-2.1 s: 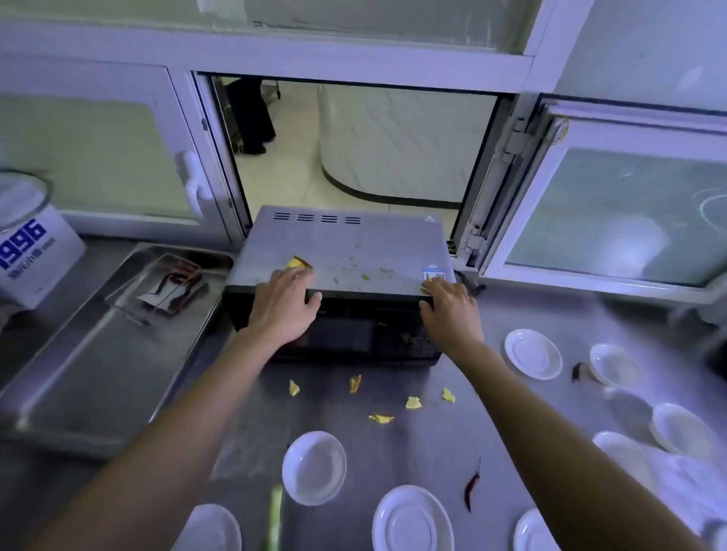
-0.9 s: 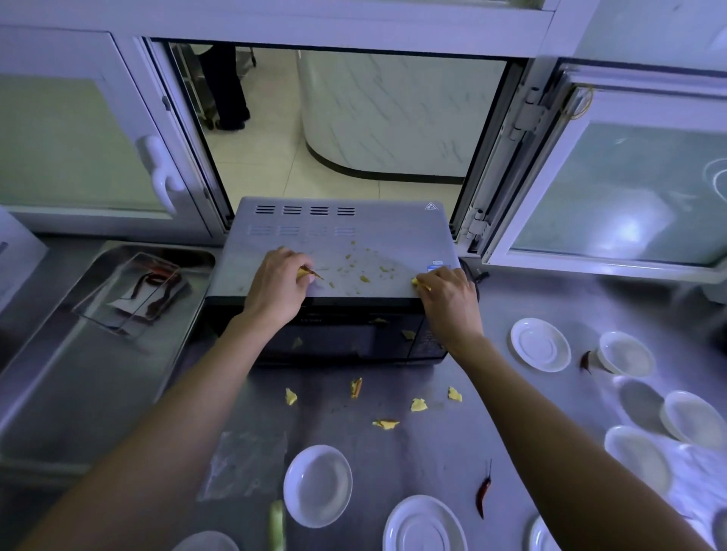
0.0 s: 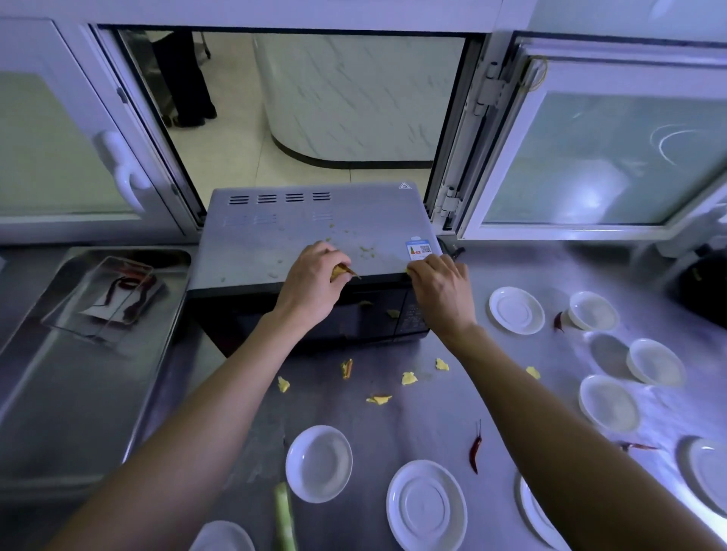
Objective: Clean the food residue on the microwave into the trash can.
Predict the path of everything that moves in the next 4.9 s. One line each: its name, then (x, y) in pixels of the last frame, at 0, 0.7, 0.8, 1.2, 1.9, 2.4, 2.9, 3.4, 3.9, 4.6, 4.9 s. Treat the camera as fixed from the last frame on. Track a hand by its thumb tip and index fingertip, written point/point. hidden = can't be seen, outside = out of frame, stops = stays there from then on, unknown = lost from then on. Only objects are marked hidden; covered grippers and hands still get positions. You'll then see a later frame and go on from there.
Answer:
yellow peel scrap with brown edge: (342, 270) (504, 365) (554, 397) outside outside outside outside hidden hidden hidden hidden
small yellow food scrap: (409, 270) (547, 372) (600, 414) outside outside outside outside hidden hidden hidden hidden
left hand: (346, 274)/(345, 264) (501, 372)/(500, 357) (548, 402)/(546, 387) outside outside outside outside outside outside outside outside
right hand: (423, 278)/(419, 281) (561, 382)/(557, 386) (611, 418)/(607, 420) outside outside outside outside outside outside outside outside

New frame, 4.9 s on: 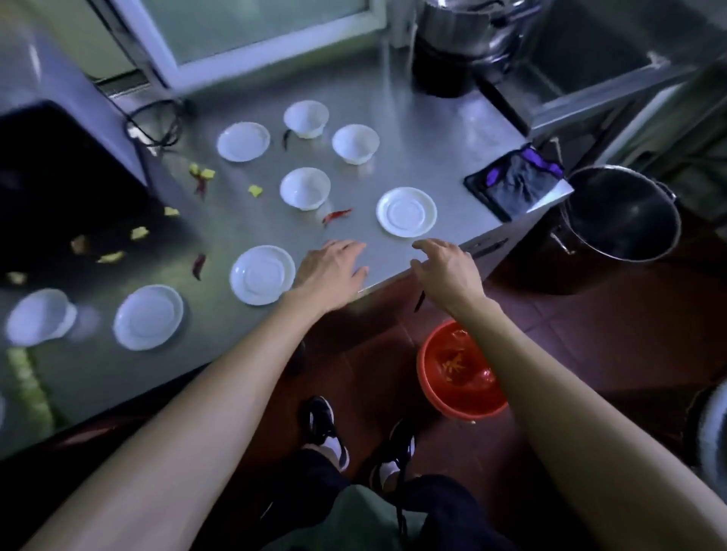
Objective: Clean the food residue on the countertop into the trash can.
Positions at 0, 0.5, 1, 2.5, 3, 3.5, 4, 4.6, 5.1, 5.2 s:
yellow food chunk: (194, 169) (194, 169) (194, 169) (195, 168) (202, 176) (189, 179) (198, 198) (285, 237) (401, 304) (423, 317)
yellow food scrap: (256, 191) (256, 191) (256, 191) (238, 190) (233, 180) (227, 174) (230, 184) (317, 244) (439, 331) (465, 351)
left hand: (365, 265)/(360, 240) (184, 273)/(181, 260) (155, 237)/(153, 224) (183, 173)/(186, 166) (193, 172)/(195, 163) (182, 178)/(184, 170) (193, 197)/(190, 190) (273, 234)/(279, 230) (399, 306)/(406, 300) (423, 319)/(430, 314)
right hand: (418, 260)/(415, 244) (247, 248)/(249, 231) (219, 222)/(224, 210) (241, 186)/(241, 187) (234, 177)/(233, 178) (232, 172)/(228, 173) (237, 183)/(233, 183) (321, 249)/(316, 245) (439, 334)/(437, 329) (466, 353)/(463, 347)

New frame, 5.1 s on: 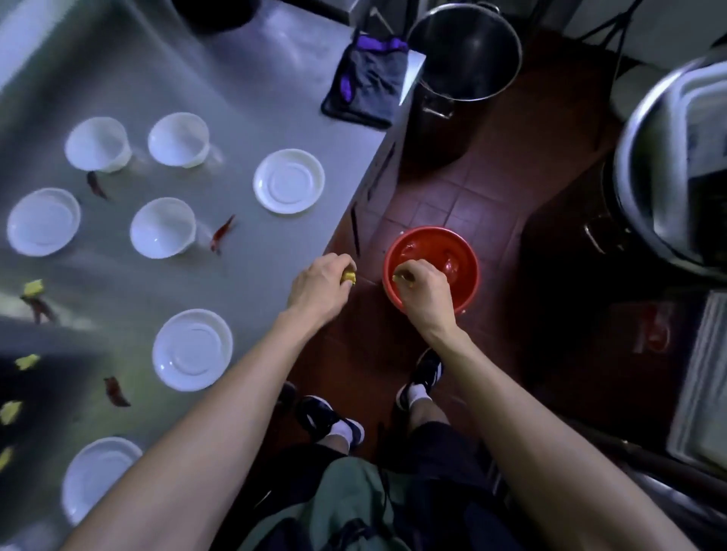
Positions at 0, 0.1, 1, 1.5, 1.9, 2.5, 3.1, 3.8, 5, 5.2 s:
yellow food chunk: (349, 276) (378, 272) (421, 270) hidden hidden hidden hidden hidden hidden hidden
yellow food scrap: (400, 277) (433, 277) (437, 279) hidden hidden hidden hidden hidden hidden hidden
left hand: (350, 282)/(352, 271) (380, 277)/(383, 267) (422, 269)/(423, 266) (419, 273)/(419, 269) (422, 268)/(421, 262) (425, 242)/(419, 232) (360, 223)/(349, 211) (91, 329)/(88, 313) outside outside
right hand: (402, 280)/(397, 277) (435, 278)/(429, 274) (442, 280)/(438, 278) (437, 277)/(437, 272) (437, 272)/(439, 268) (455, 248)/(452, 246) (420, 214)/(412, 210) (160, 277)/(154, 261) (34, 288)/(28, 283) (28, 289)/(21, 292)

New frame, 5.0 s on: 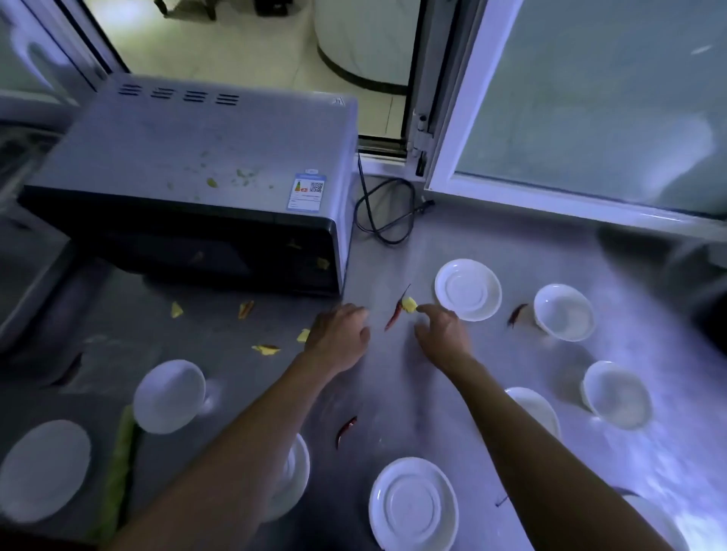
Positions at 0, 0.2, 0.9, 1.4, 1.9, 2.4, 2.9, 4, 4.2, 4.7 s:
yellow food scrap: (351, 330) (351, 330) (351, 332) (352, 340) (360, 342) (359, 383) (460, 487) outside outside outside
square yellow food chunk: (409, 304) (409, 305) (413, 317) (414, 322) (414, 337) (439, 407) (500, 496) outside outside outside
left hand: (365, 324)/(363, 318) (343, 319)/(346, 313) (348, 331)/(351, 318) (347, 340)/(351, 336) (354, 341)/(358, 341) (350, 385)/(358, 385) (446, 485)/(463, 488) outside outside outside
right hand: (420, 326)/(419, 312) (414, 314)/(407, 304) (414, 320)/(415, 315) (415, 323)/(416, 321) (418, 339)/(419, 338) (438, 417)/(440, 415) (506, 514)/(507, 510) outside outside outside

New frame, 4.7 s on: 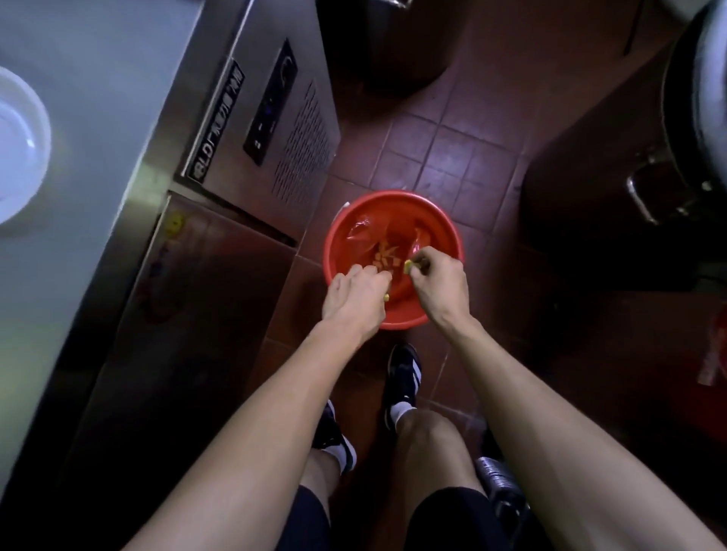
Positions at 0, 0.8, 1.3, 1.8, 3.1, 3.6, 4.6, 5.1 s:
left hand: (379, 292)/(385, 284) (373, 282)/(372, 273) (362, 281)/(355, 263) (5, 257)/(25, 219) unknown
right hand: (413, 264)/(411, 261) (404, 264)/(399, 258) (409, 256)/(402, 246) (282, 173)/(267, 151) outside outside outside outside

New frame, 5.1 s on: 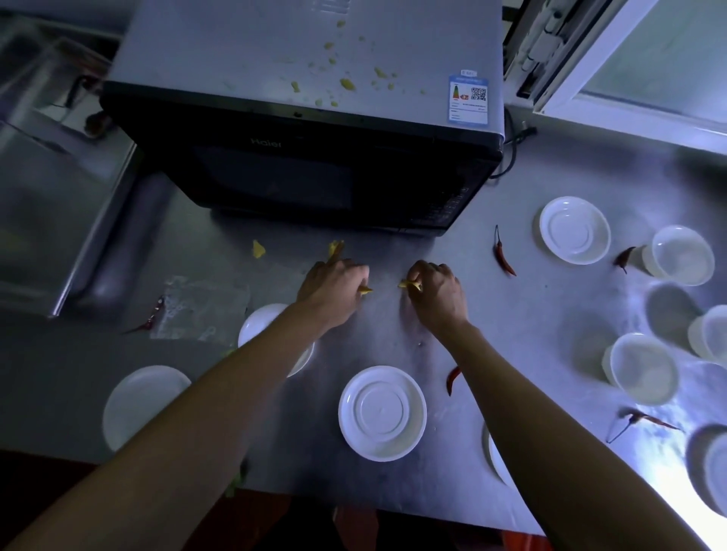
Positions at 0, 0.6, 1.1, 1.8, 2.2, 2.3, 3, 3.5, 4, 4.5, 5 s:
long yellow peel scrap: (363, 290) (389, 273) (494, 323) outside outside outside outside outside hidden hidden hidden
flat yellow food scrap: (410, 284) (430, 295) (511, 347) outside outside outside outside outside hidden hidden hidden
left hand: (355, 285)/(359, 285) (374, 266)/(385, 267) (482, 308)/(496, 313) outside outside outside outside outside outside outside outside
right hand: (417, 284)/(412, 279) (433, 297)/(430, 285) (511, 353)/(508, 342) outside outside outside outside outside outside outside outside

